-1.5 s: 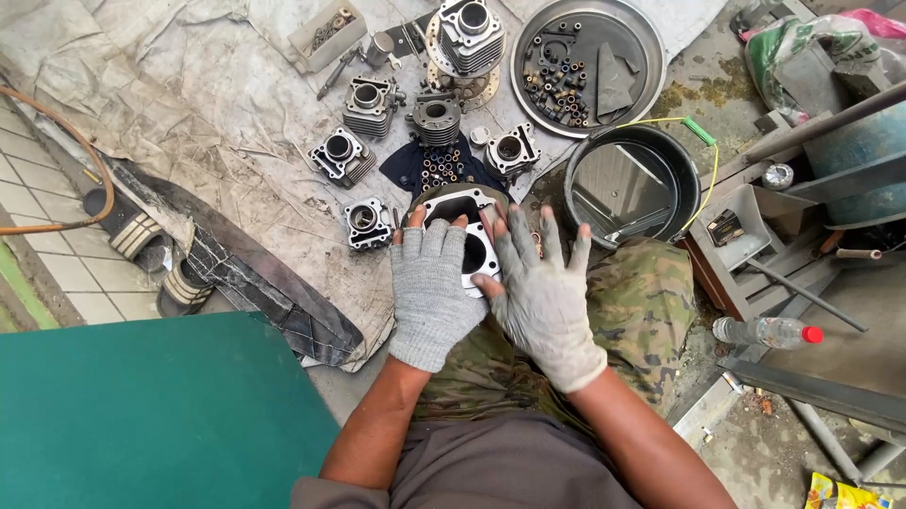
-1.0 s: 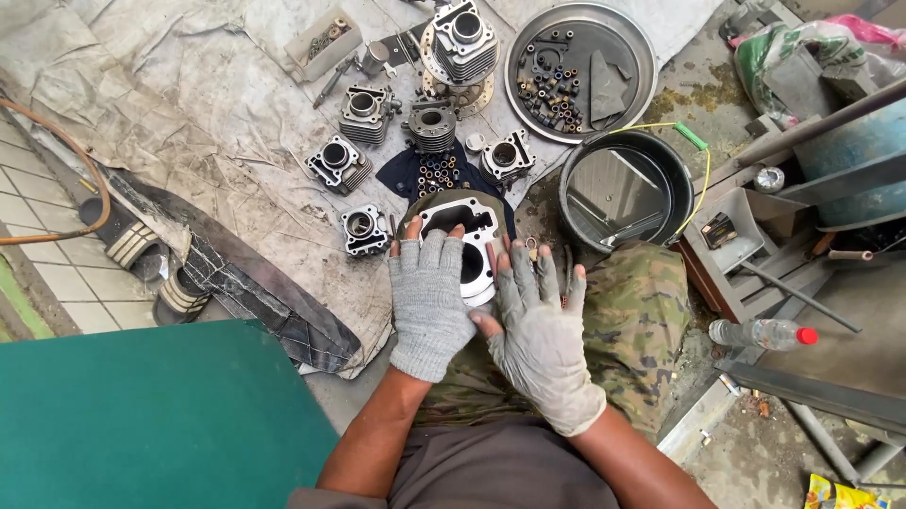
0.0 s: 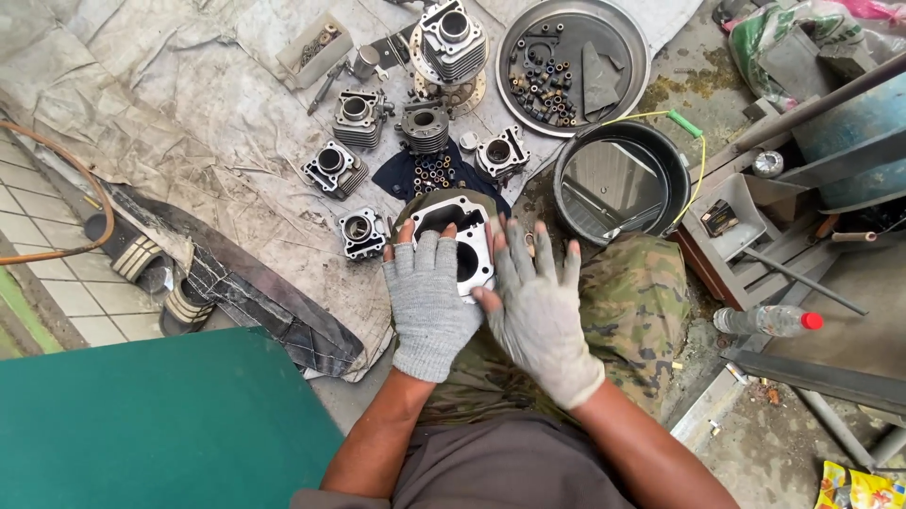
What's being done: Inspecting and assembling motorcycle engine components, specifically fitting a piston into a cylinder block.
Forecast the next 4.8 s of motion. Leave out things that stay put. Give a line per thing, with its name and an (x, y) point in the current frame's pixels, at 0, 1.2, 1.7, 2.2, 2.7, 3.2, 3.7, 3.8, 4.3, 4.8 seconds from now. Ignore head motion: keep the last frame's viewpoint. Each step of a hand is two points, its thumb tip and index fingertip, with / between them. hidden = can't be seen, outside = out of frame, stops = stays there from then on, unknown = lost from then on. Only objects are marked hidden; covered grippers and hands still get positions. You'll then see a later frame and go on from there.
reddish sanding stick: (493, 242) (497, 259) (496, 242) (492, 233) (479, 272) (479, 260) (492, 237) (492, 244) (491, 266) (491, 236)
left hand: (474, 297)/(452, 226) (476, 307)/(452, 227) (476, 293)/(457, 225) (481, 293)/(454, 225) (476, 314)/(453, 226) (476, 307)/(459, 227) (478, 291)/(454, 224) (478, 300)/(454, 226) (473, 316)/(455, 228) (474, 291)/(454, 225)
right hand: (466, 288)/(495, 237) (470, 303)/(500, 255) (469, 287)/(499, 235) (470, 281)/(493, 226) (471, 320)/(483, 267) (473, 301)/(481, 247) (468, 277)/(493, 226) (471, 289)/(494, 235) (468, 309)/(493, 256) (467, 276)/(495, 223)

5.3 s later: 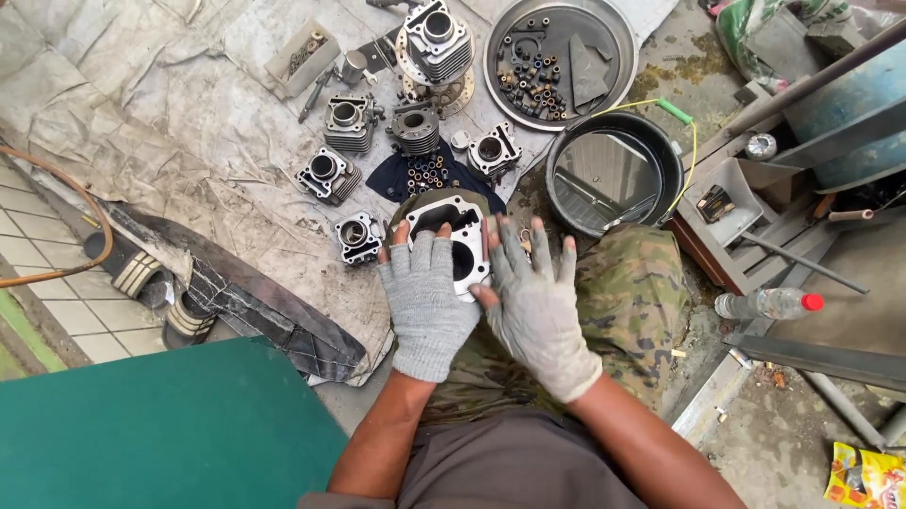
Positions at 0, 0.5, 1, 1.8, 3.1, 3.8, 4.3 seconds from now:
silver engine cylinder block: (446, 246) (450, 245) (451, 248) (449, 249) (448, 246) (429, 265) (411, 310)
reddish sanding stick: (487, 240) (488, 248) (474, 206) (473, 211) (473, 228) (520, 270) (511, 277)
left hand: (473, 297)/(447, 227) (472, 297)/(449, 226) (475, 293)/(453, 227) (472, 294)/(451, 228) (466, 285)/(447, 227) (464, 321)/(420, 240) (399, 309)/(401, 278)
right hand: (466, 286)/(489, 233) (470, 291)/(488, 236) (460, 247)/(476, 194) (456, 249)/(476, 200) (455, 263)/(475, 215) (534, 268)/(529, 264) (503, 291)/(498, 299)

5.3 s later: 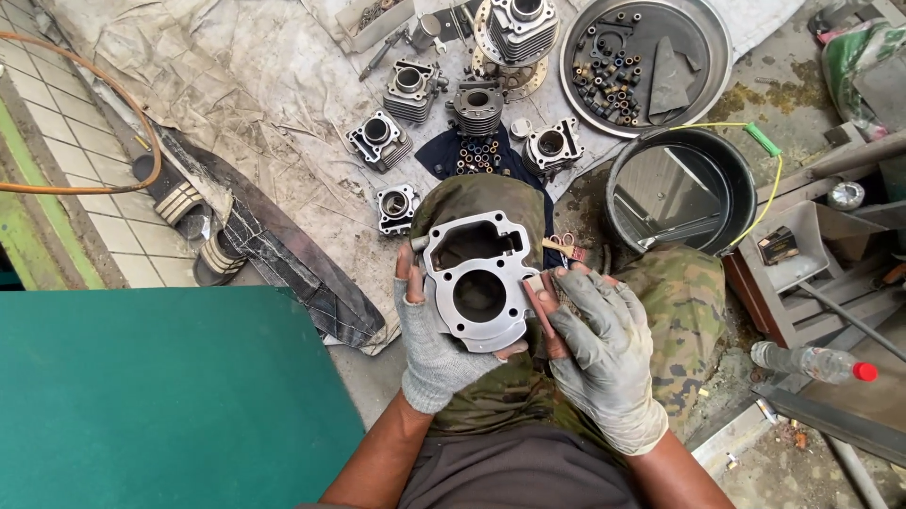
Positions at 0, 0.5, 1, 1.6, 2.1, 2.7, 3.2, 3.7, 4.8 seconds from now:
silver engine cylinder block: (477, 280) (492, 276) (503, 274) (499, 270) (491, 265) (485, 281) (473, 282) (471, 282) (476, 267)
reddish sanding stick: (538, 307) (544, 314) (516, 309) (537, 284) (533, 271) (508, 252) (720, 366) hidden (509, 255)
left hand: (520, 351)/(413, 265) (530, 310)/(440, 255) (518, 312)/(449, 265) (545, 315)/(453, 254) (469, 238)/(463, 189) (500, 317)/(489, 216) (464, 275)/(452, 239) (471, 274)/(450, 240) (475, 248)/(464, 231)
right hand: (548, 318)/(543, 295) (561, 329)/(548, 306) (499, 370)/(522, 304) (520, 335)/(538, 275) (516, 328)/(525, 256) (508, 283)/(509, 243) (746, 343)/(727, 328) unknown

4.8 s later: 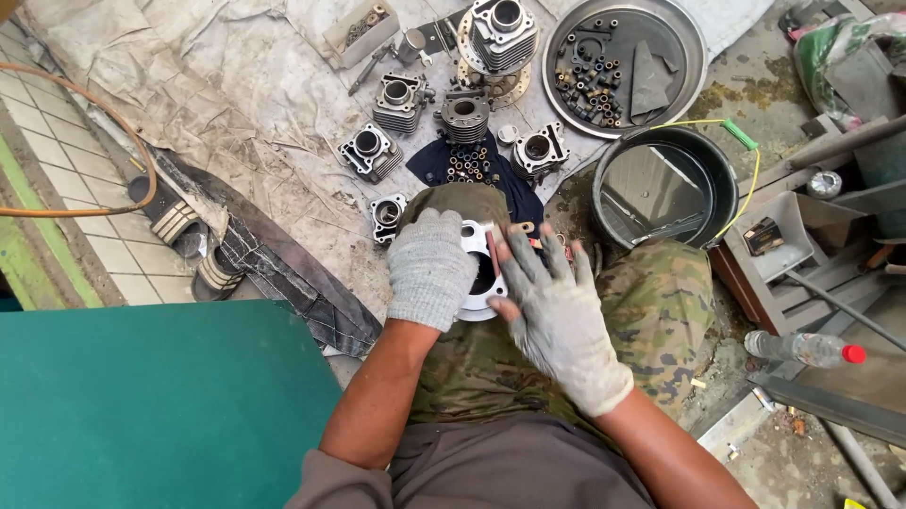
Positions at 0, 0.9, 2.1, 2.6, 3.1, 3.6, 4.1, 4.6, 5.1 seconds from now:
reddish sanding stick: (494, 256) (489, 292) (501, 284) (502, 269) (497, 247) (501, 271) (502, 287) (508, 252) (499, 247)
right hand: (489, 302)/(497, 247) (485, 330)/(490, 269) (495, 327)/(506, 270) (487, 314)/(503, 255) (488, 292)/(503, 236) (489, 313)/(501, 256) (491, 329)/(505, 270) (490, 298)/(515, 241) (483, 293)/(504, 233)

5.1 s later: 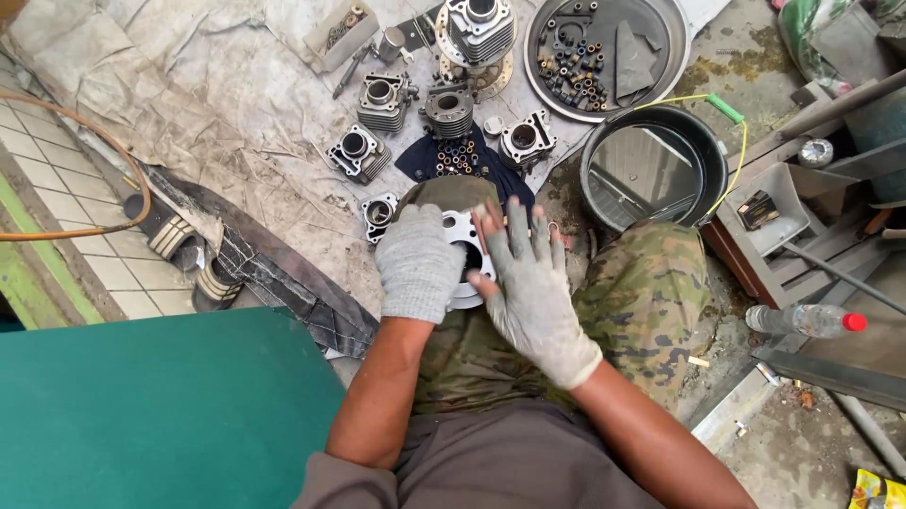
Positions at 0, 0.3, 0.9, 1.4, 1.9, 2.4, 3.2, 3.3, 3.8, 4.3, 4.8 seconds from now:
reddish sanding stick: (480, 235) (480, 236) (491, 266) (488, 274) (493, 252) (485, 228) (487, 232) (491, 257) (496, 277) (489, 275) (487, 272)
right hand: (468, 282)/(485, 221) (466, 287)/(484, 223) (477, 307)/(493, 244) (478, 315)/(493, 253) (478, 297)/(495, 234) (470, 278)/(489, 214) (476, 277)/(489, 216) (479, 297)/(492, 233) (479, 320)/(500, 256) (477, 310)/(490, 251) (480, 313)/(488, 255)

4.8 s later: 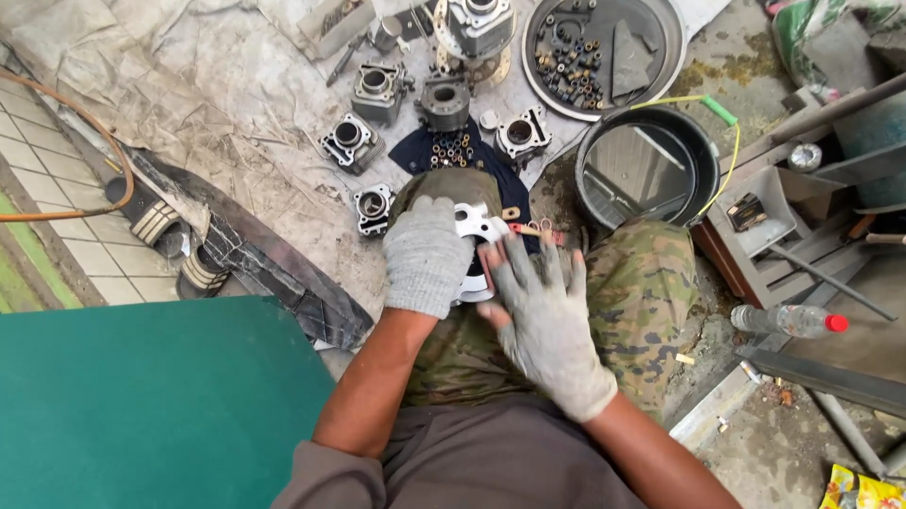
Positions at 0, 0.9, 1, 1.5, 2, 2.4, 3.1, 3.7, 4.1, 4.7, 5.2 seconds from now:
silver engine cylinder block: (462, 253) (458, 259) (460, 259) (468, 270) (463, 270) (465, 263) (459, 263) (462, 267) (437, 261) (438, 267) (429, 261)
reddish sanding stick: (487, 269) (500, 253) (504, 251) (460, 256) (466, 231) (460, 260) (456, 261) (469, 251) (499, 346) outside (578, 478)
left hand: (459, 240)/(448, 224) (475, 294)/(434, 210) (479, 319)/(431, 215) (494, 312)/(431, 222) (489, 312)/(418, 227) (479, 295)/(415, 216) (480, 281)/(415, 204) (471, 295)/(410, 218) (454, 307)/(417, 249) (462, 324)/(437, 277) (464, 299)/(425, 276)
right hand: (478, 309)/(488, 251) (501, 269)/(495, 237) (503, 267)/(498, 235) (462, 276)/(459, 234) (461, 268)/(467, 213) (455, 290)/(458, 231) (452, 297)/(455, 235) (476, 277)/(458, 244) unknown

